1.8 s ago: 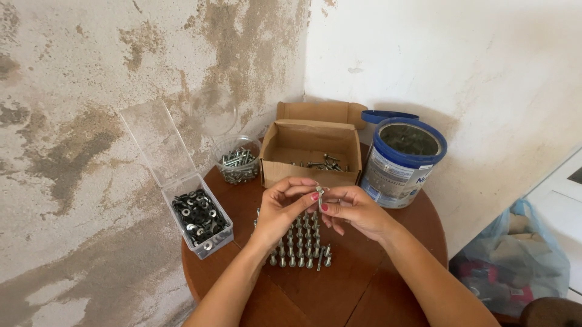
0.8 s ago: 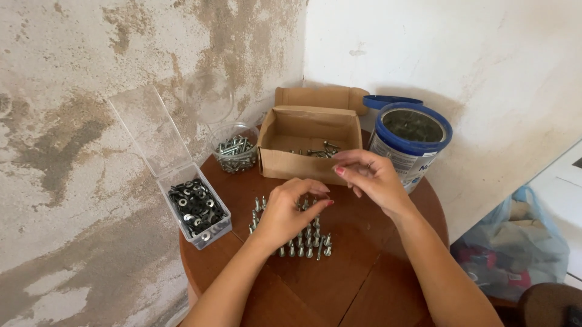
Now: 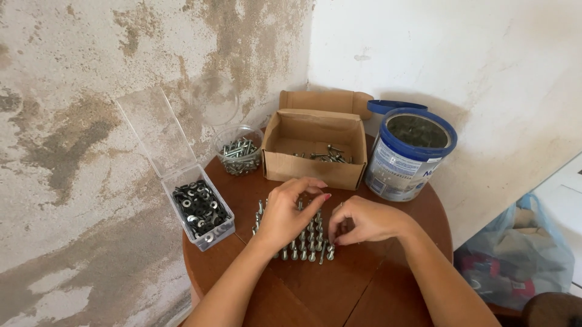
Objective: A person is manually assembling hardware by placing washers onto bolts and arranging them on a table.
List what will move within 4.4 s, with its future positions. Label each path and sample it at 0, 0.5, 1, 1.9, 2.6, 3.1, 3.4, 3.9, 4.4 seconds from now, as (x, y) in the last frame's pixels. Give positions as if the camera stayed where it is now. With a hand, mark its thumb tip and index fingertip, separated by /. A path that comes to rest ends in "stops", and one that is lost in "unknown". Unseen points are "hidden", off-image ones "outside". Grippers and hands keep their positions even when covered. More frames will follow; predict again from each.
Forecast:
silver hex-head bolt: (331, 245) (347, 272) (365, 294) hidden (322, 165) (352, 148) (345, 148) (337, 161) (331, 161)
black and metal washer: hidden hidden hidden hidden hidden (320, 147) (333, 161) (323, 162) (320, 162)
left hand: (324, 199)/(326, 187) (325, 198)/(326, 187) (327, 198)/(326, 188) (304, 191)/(303, 182) (212, 200)/(210, 195) (322, 158)/(318, 143) (337, 170)/(330, 145) (325, 171)/(324, 156) (321, 170)/(321, 156)
right hand: (335, 244)/(330, 241) (352, 268)/(337, 248) (344, 274)/(341, 257) unknown

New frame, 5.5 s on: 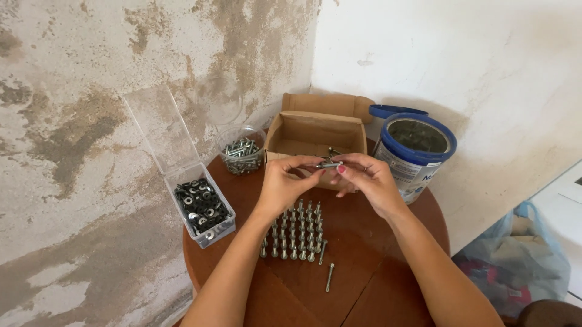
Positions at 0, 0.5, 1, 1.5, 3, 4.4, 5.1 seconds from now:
right hand: (340, 168)/(334, 159) (339, 166)/(335, 168) (342, 165)/(337, 163) (339, 168)/(336, 170) (341, 162)/(343, 187) (341, 161)/(340, 185) (339, 171)/(337, 167)

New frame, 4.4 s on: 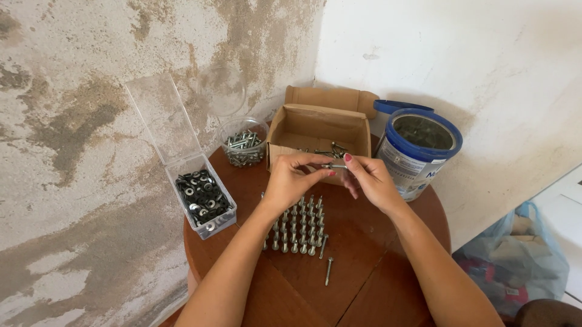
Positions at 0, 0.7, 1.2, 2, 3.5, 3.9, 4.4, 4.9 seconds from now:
right hand: (345, 156)/(343, 180) (342, 166)/(340, 162) (345, 157)/(345, 183) (341, 167)/(340, 159) (342, 165)/(341, 160) (345, 158)/(340, 174) (346, 155)/(341, 176) (340, 170)/(340, 160)

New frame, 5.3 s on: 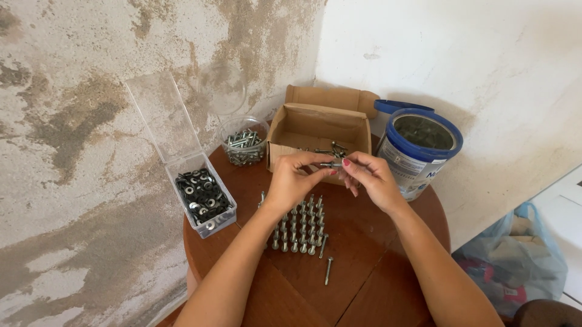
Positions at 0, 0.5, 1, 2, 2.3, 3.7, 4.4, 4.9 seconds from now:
right hand: (343, 160)/(337, 170) (347, 155)/(344, 183) (341, 167)/(341, 159) (343, 157)/(342, 184) (344, 155)/(340, 179) (343, 159)/(337, 173) (342, 160)/(337, 171) (340, 168)/(339, 161)

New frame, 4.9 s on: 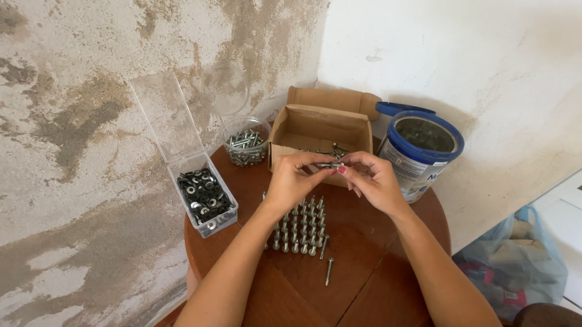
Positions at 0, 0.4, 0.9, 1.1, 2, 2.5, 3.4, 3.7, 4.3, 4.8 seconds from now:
right hand: (342, 169)/(341, 162) (343, 161)/(339, 176) (345, 157)/(343, 184) (345, 161)/(341, 168) (345, 164)/(337, 168) (346, 159)/(350, 189) (343, 167)/(338, 168) (344, 162)/(339, 178) (345, 161)/(340, 175) (342, 170)/(340, 167)

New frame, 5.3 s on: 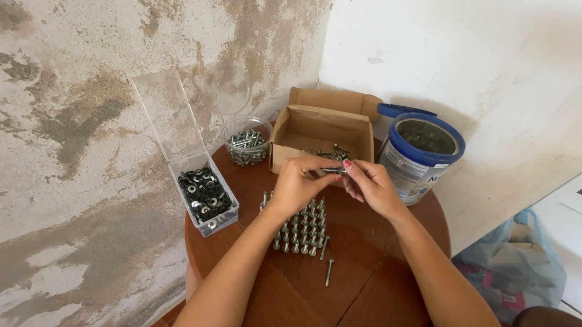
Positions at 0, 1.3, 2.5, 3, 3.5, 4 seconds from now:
right hand: (345, 162)/(341, 183) (345, 168)/(338, 174) (343, 170)/(339, 168) (345, 165)/(340, 184) (347, 161)/(342, 183) (344, 169)/(340, 168)

